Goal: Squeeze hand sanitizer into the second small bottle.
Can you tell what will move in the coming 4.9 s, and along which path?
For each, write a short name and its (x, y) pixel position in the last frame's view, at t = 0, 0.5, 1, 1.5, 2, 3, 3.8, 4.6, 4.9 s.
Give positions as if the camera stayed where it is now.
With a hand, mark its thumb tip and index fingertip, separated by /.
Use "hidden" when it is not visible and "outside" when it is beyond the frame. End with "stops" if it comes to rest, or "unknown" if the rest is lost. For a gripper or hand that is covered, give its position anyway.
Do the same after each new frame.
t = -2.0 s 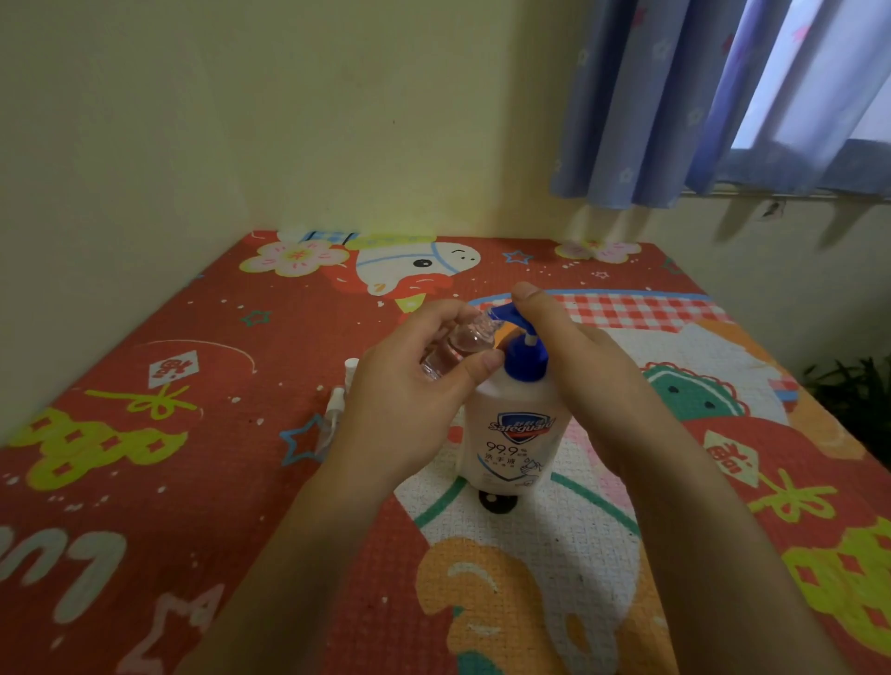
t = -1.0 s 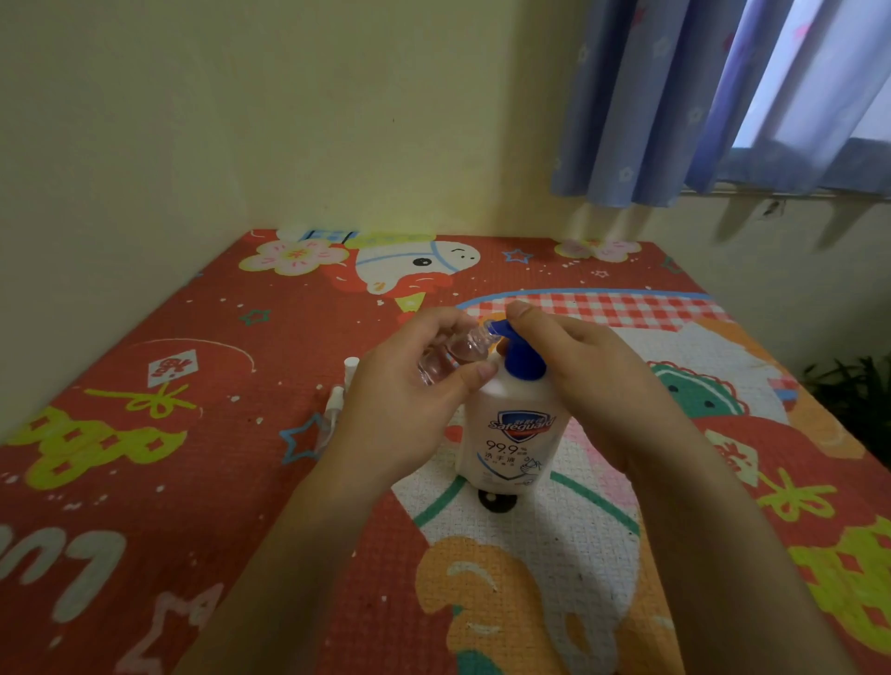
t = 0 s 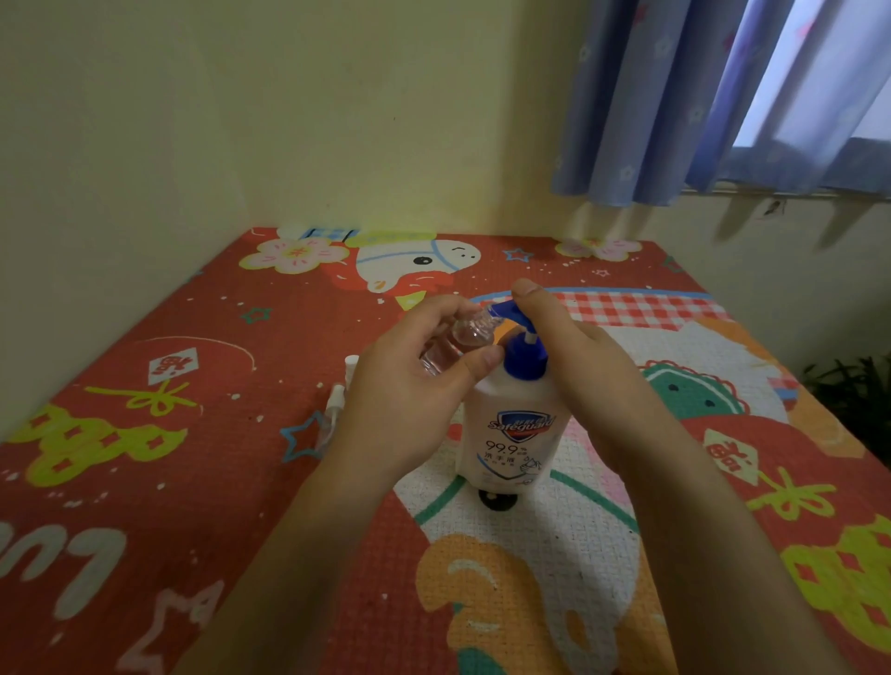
left hand: (494, 344)/(487, 309) (494, 354)/(488, 321) (492, 362)/(486, 329) (496, 354)/(490, 322) (497, 348)/(490, 316) (493, 360)/(485, 326) (498, 348)/(488, 312) (494, 357)/(488, 326) (494, 354)/(488, 322)
right hand: (516, 282)/(492, 346) (512, 292)/(487, 344) (510, 301)/(491, 349) (511, 289)/(487, 346) (513, 283)/(492, 346) (508, 301)/(489, 350) (517, 285)/(490, 345) (513, 293)/(487, 348) (512, 294)/(488, 350)

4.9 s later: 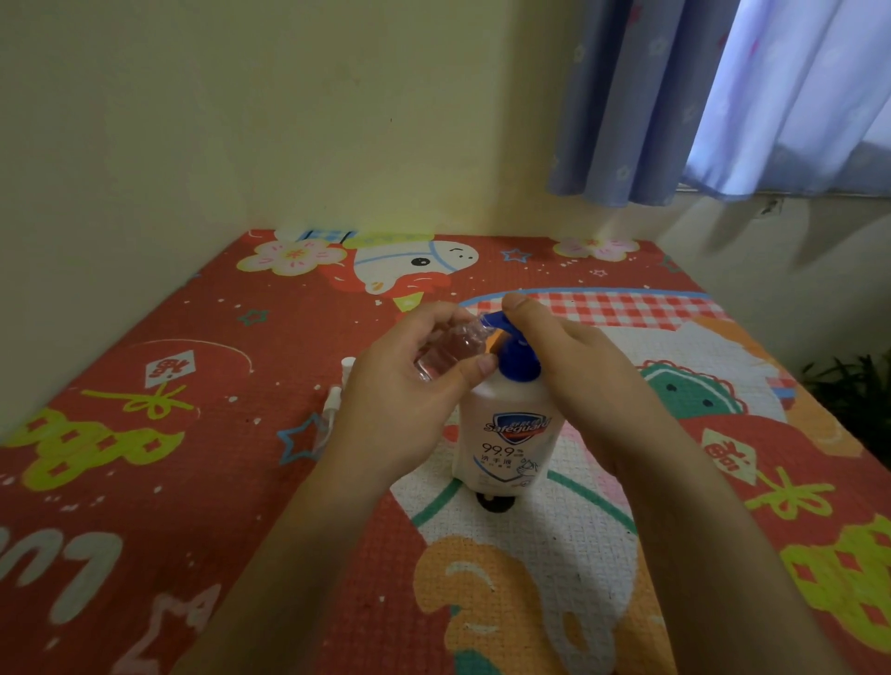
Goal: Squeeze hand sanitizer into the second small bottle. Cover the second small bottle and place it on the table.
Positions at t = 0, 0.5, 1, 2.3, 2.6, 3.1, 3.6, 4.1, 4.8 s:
small clear plastic bottle: (450, 349) (447, 344) (437, 344) (282, 363) (263, 380) (273, 397) (269, 405) (278, 408) (306, 422)
white spray cap with tube: hidden hidden hidden (358, 442) (367, 436) (377, 429) (386, 397) (343, 344) (331, 360)
left hand: (490, 355)/(483, 323) (484, 346)/(476, 315) (470, 340)/(462, 312) (313, 357)/(293, 336) (295, 374)/(274, 352) (308, 400)/(282, 370) (308, 407)/(282, 376) (309, 410)/(289, 382) (340, 423)/(324, 388)
right hand: (508, 295)/(484, 351) (515, 281)/(494, 355) (519, 271)/(485, 341) (366, 375)/(372, 374) (375, 419)/(373, 408) (378, 423)/(385, 410) (384, 391)/(393, 391) (334, 339)/(332, 352) (321, 355)/(328, 378)

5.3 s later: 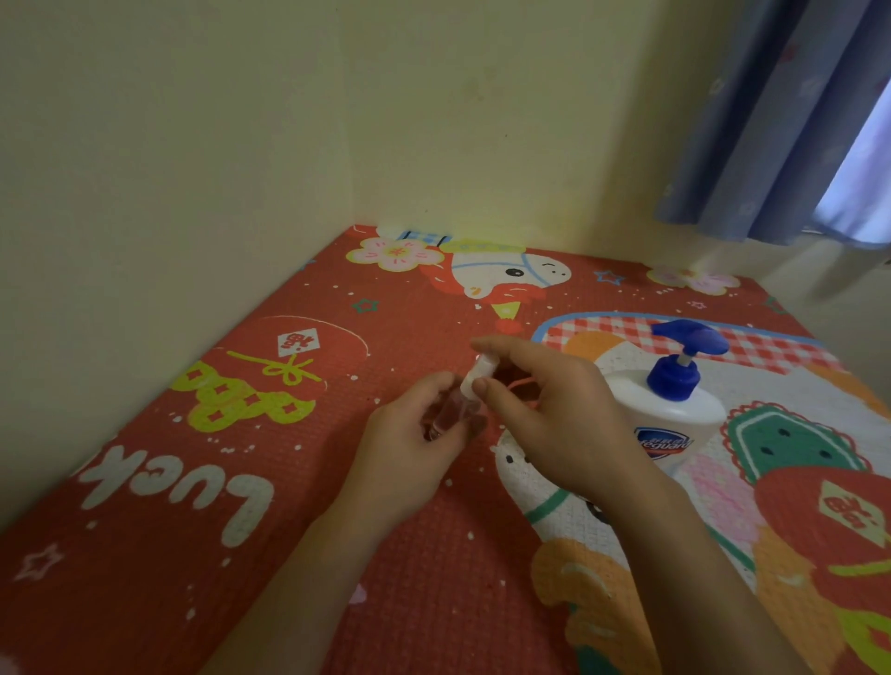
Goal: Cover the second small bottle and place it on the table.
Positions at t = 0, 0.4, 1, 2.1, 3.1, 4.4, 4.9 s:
white spray cap with tube: (479, 374) (494, 374) (496, 381) (503, 380) (498, 382) (499, 382) (494, 368)
left hand: (483, 413)/(477, 378) (487, 420)/(483, 380) (487, 421)/(493, 391) (500, 423)/(497, 404) (489, 421)/(493, 392) (494, 417)/(481, 372) (487, 407)/(477, 376)
right hand: (478, 376)/(467, 336) (471, 370)/(493, 374) (489, 384)/(479, 356) (480, 382)/(490, 379) (487, 391)/(479, 355) (486, 383)/(482, 350) (479, 376)/(479, 332)

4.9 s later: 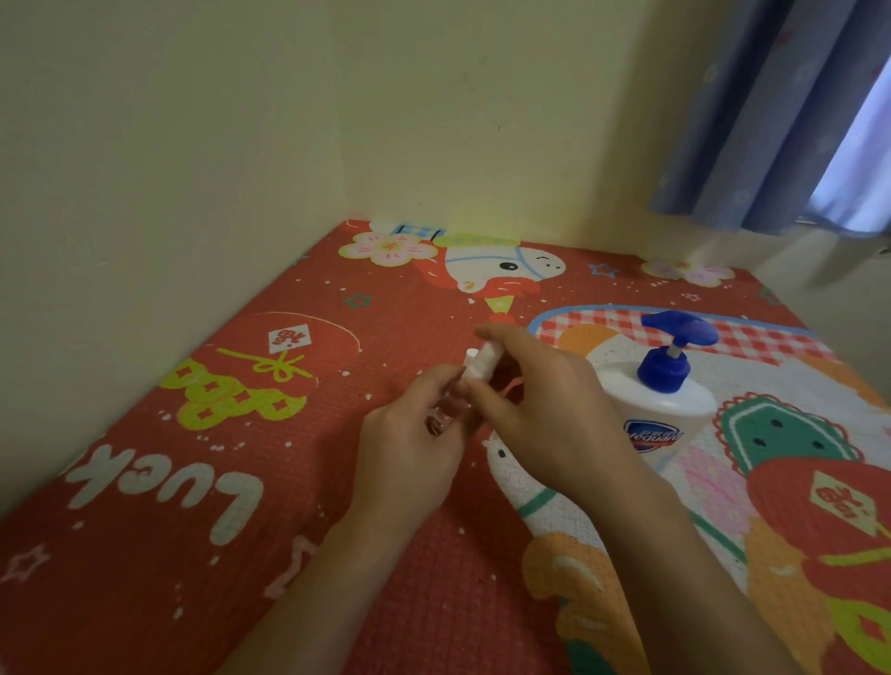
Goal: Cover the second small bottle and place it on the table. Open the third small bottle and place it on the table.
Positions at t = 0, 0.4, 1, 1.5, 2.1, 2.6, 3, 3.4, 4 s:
small clear plastic bottle: (451, 405) (488, 390) (497, 405) (487, 398) (494, 407) stops
white spray cap with tube: (483, 362) (505, 344) (501, 375) (499, 368) stops
small clear plastic bottle: hidden hidden (431, 418) (434, 414) (427, 409) (431, 375) (455, 385) (452, 389) (444, 393)
white spray cap with tube: hidden hidden (438, 387) (443, 386) (441, 381) (448, 323) (509, 351) (507, 368) (491, 375)
left hand: (477, 402)/(466, 370) (498, 411)/(480, 364) (444, 395)/(429, 398) (445, 399)/(429, 405) (427, 402)/(408, 395) (427, 373)/(424, 350) (451, 396)/(456, 363) stops
right hand: (467, 370)/(468, 326) (490, 349)/(501, 356) (503, 379)/(502, 383) (492, 366)/(497, 354) (492, 386)/(522, 336) (478, 354)/(482, 343) (481, 342)/(488, 371) (473, 349)/(487, 388) (480, 380)/(472, 366)

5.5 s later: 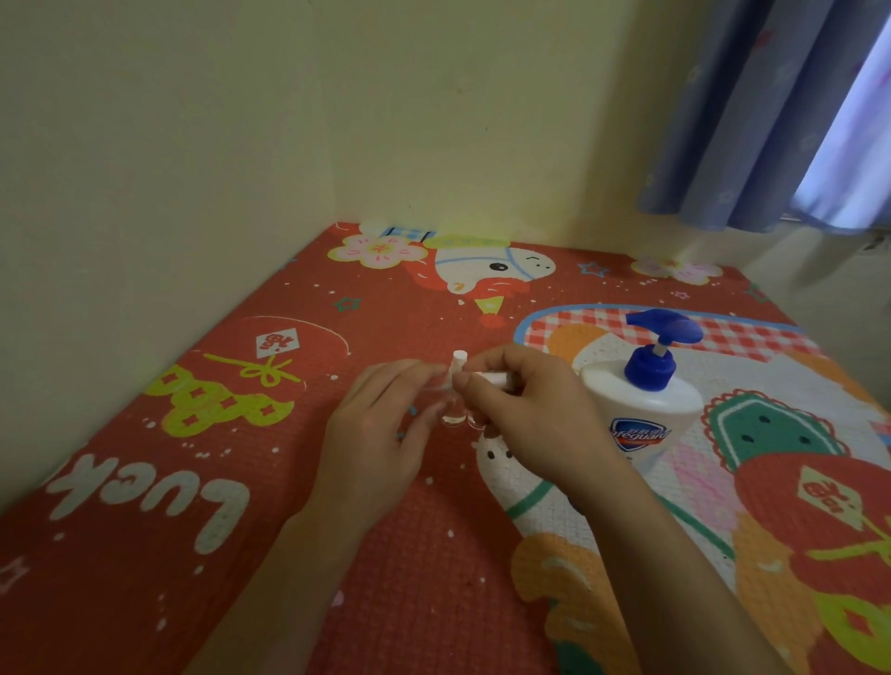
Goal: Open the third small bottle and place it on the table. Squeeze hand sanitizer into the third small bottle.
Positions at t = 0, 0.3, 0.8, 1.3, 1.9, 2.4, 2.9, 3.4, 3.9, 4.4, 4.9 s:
small clear plastic bottle: (429, 394) (424, 391) (397, 375) (370, 358) (391, 369) (403, 365) (491, 362) (550, 366) (583, 352) (582, 343) (577, 343)
white spray cap with tube: (486, 380) (482, 383) (491, 380) (453, 424) (451, 453) (475, 453) (475, 453) (475, 453) (475, 453) (475, 453) hidden
left hand: (435, 398)/(439, 368) (433, 396)/(435, 366) (403, 381)/(397, 351) (383, 364)/(369, 341) (409, 377)/(395, 355) (420, 373)/(409, 351) (510, 367)/(503, 357) (566, 374)/(565, 336) (581, 355)/(586, 310) (587, 340)/(590, 297) (598, 339)/(594, 316)
right hand: (459, 370)/(463, 382) (459, 389)/(460, 352) (472, 373)/(465, 353) (440, 415)/(441, 414) (443, 445)/(447, 447) (458, 391)/(452, 392) (548, 353)/(543, 350) (692, 287)/(661, 292) (678, 293)/(637, 308) (669, 304)/(640, 308) (665, 303)/(623, 343)

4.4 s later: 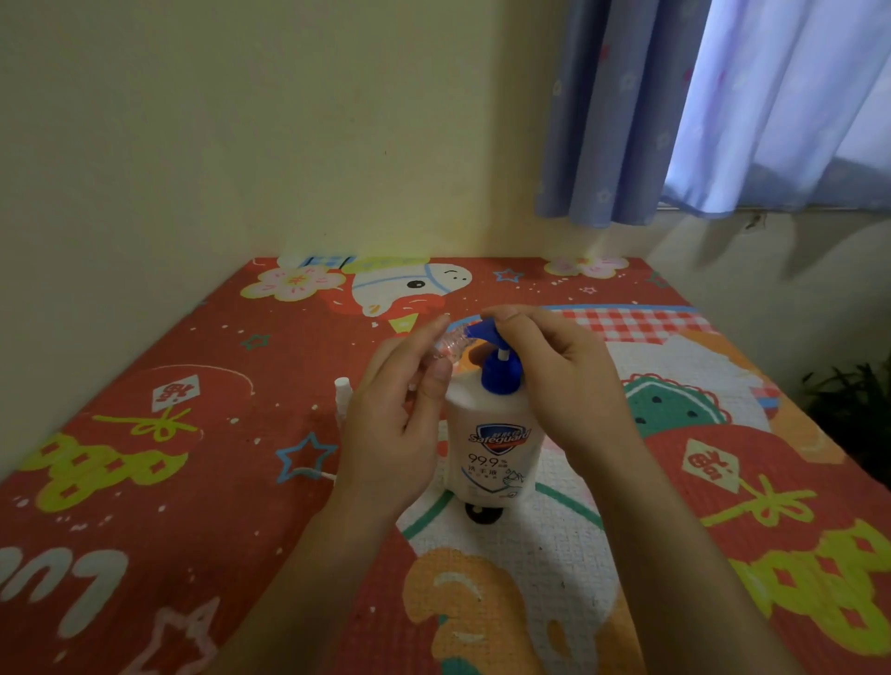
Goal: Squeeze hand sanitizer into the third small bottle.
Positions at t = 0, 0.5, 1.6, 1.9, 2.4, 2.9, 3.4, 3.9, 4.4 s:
left hand: (435, 354)/(439, 311) (443, 352)/(446, 329) (446, 371)/(449, 337) (445, 372)/(450, 341) (451, 361)/(461, 329) (456, 366)/(462, 326) (454, 375)/(457, 349) (457, 378)/(457, 353) (458, 371)/(461, 345)
right hand: (504, 310)/(478, 317) (501, 310)/(471, 352) (499, 330)/(472, 354) (498, 334)/(473, 352) (492, 307)/(463, 350) (492, 305)/(465, 355) (493, 317)/(474, 371) (495, 328)/(475, 375) (495, 317)/(467, 368)

